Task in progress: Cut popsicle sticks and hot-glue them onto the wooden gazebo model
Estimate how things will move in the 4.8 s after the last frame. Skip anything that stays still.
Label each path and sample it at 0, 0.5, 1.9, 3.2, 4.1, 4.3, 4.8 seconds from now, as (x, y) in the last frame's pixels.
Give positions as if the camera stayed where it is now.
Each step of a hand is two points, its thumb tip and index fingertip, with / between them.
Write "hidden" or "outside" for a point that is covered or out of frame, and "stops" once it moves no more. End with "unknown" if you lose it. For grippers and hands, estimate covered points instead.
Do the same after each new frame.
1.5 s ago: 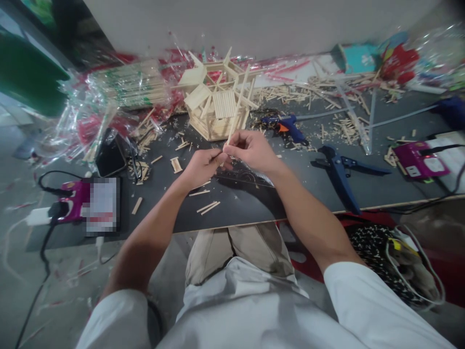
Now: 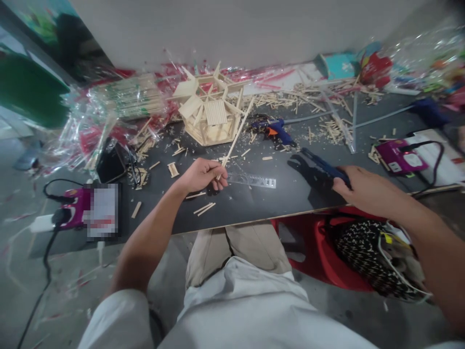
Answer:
long wooden stick: (238, 134) (244, 145) (232, 161) (210, 159) (231, 146) (232, 139) (227, 141)
short wooden stick: (221, 172) (223, 178) (222, 198) hidden hidden hidden hidden
blue cutting pliers: (328, 172) (253, 179) (241, 190) (335, 169) (329, 169) stops
left hand: (227, 171)/(224, 180) (231, 178)/(226, 186) (227, 195)/(226, 206) (209, 168)/(203, 170) (227, 158)/(226, 161) (224, 155)/(225, 157) (225, 164)/(222, 142)
right hand: (331, 181)/(333, 177) (254, 190)/(260, 193) (246, 194)/(255, 199) (329, 176)/(352, 173) (215, 143)/(223, 150) (221, 137)/(224, 146) (218, 155)/(219, 156)

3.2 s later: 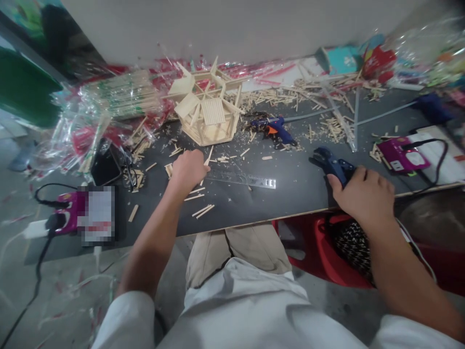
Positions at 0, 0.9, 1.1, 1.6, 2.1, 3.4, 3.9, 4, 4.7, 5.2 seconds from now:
long wooden stick: (209, 160) (230, 147) (231, 140) (226, 141) (221, 147) (231, 138) (231, 144) (232, 146) (233, 147) (236, 151)
blue cutting pliers: (337, 170) (332, 171) (332, 171) (332, 171) (332, 171) (332, 171) (332, 171) (332, 171) (340, 166) (260, 170)
left hand: (207, 169)/(201, 171) (226, 159)/(225, 162) (223, 156)/(224, 158) (224, 164)/(221, 142) (225, 164)/(222, 143) (230, 160)/(231, 165) (230, 161)/(229, 169) (231, 162)/(230, 170) (234, 164)/(231, 171) (234, 169)/(233, 175)
right hand: (331, 177)/(353, 173) (214, 144)/(222, 151) (220, 139)/(223, 147) (217, 157)/(218, 157) (216, 161)/(221, 162) (218, 155)/(230, 156) (291, 160)/(292, 143) (319, 170)/(325, 151) (341, 182)/(343, 175) (259, 182)/(268, 183)

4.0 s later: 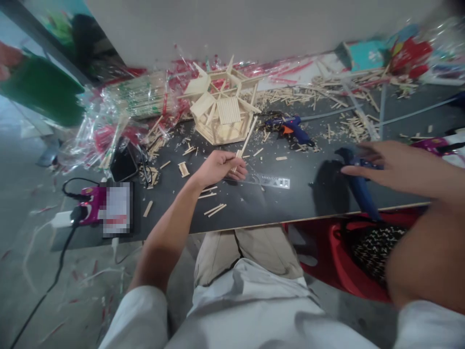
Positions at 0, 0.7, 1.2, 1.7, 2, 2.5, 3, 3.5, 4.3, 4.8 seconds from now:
long wooden stick: (246, 144) (246, 146) (249, 150) (248, 152) (248, 153) (247, 153) (226, 152) stops
short wooden stick: hidden (237, 167) (239, 171) (237, 171) (236, 172) (236, 174) (240, 183) (208, 191) hidden hidden
blue cutting pliers: (357, 176) (370, 169) (284, 169) (265, 169) (266, 170) (263, 167) (271, 178) (330, 173) (351, 174) (351, 172)
left hand: (245, 161)/(243, 169) (248, 163)/(244, 170) (248, 168)/(247, 174) (247, 169)/(245, 176) (245, 170)/(243, 177) (254, 170)/(244, 178) (255, 184)/(247, 194) (200, 195)/(204, 195) (209, 199)/(208, 195) (178, 174)/(189, 169)
right hand: (339, 171)/(346, 151) (364, 185)/(367, 178) (274, 182)/(283, 183) (262, 179)/(273, 183) (259, 179)/(273, 184) (258, 170)/(274, 184) (266, 182)/(282, 190) (325, 181)/(333, 175) (346, 184)/(368, 167) (347, 181)/(370, 162)

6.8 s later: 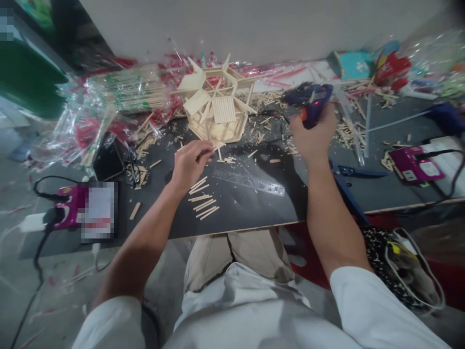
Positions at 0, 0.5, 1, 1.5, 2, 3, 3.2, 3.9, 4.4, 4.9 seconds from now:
blue hot glue gun: (286, 112) (272, 117) (266, 121) (263, 122) (263, 122) (262, 122) (262, 122) (267, 120) stops
small wooden stick panel: (217, 145) (221, 145) (224, 144) (224, 147) (223, 147) (223, 147) (222, 147) (223, 147) (224, 148) (226, 150)
left hand: (210, 151)/(213, 151) (211, 158)/(219, 150) (215, 157)/(222, 155) (214, 158)/(222, 156) (218, 155)/(212, 158) (215, 156)/(219, 155) (214, 156)/(219, 155) (216, 156)/(217, 157) (215, 156)/(219, 158) (219, 157)/(221, 159)

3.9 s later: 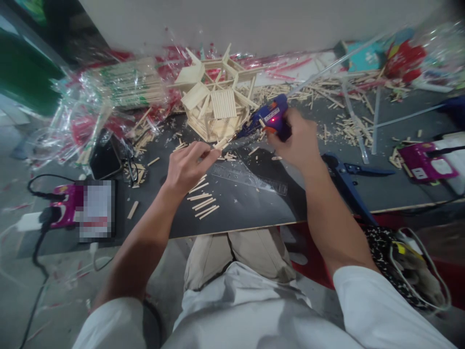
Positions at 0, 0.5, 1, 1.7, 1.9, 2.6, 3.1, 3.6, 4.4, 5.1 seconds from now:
blue hot glue gun: (269, 114) (271, 115) (270, 115) (272, 114) (276, 113) (283, 105) (283, 107) (280, 107) (271, 112) (270, 114)
small wooden stick panel: (222, 143) (223, 145) (225, 147) (227, 149) (229, 151) (217, 144) (213, 141) (213, 141) (222, 156) (221, 152)
left hand: (215, 153)/(217, 154) (214, 153)/(218, 155) (217, 155)/(220, 157) (218, 157)/(218, 161) (221, 159)/(223, 162) (213, 150)/(212, 141) (208, 145)/(208, 144) (208, 147)/(214, 145) (221, 158)/(220, 160) (219, 156)/(222, 152)
right hand: (268, 135)/(274, 124) (272, 134)/(275, 121) (271, 134)/(273, 118) (269, 134)/(274, 118) (270, 132)/(279, 120) (271, 130)/(284, 114) (270, 130)/(284, 115) (269, 132)/(284, 118) (260, 135)/(270, 121) (263, 135)/(270, 120)

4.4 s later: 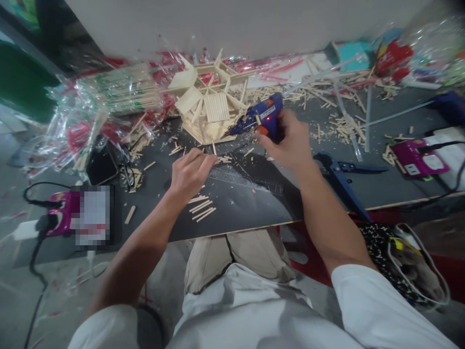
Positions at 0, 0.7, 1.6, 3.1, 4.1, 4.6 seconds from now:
blue hot glue gun: (263, 114) (262, 117) (255, 124) (257, 121) stops
small wooden stick panel: (217, 159) (216, 155) (211, 151) stops
left hand: (216, 161)/(215, 163) (213, 160)/(217, 155) stops
right hand: (254, 138)/(263, 123) (257, 138)/(263, 122) (252, 145)/(258, 131) (254, 142)/(259, 130) (255, 141)/(261, 130) (258, 141)/(263, 131)

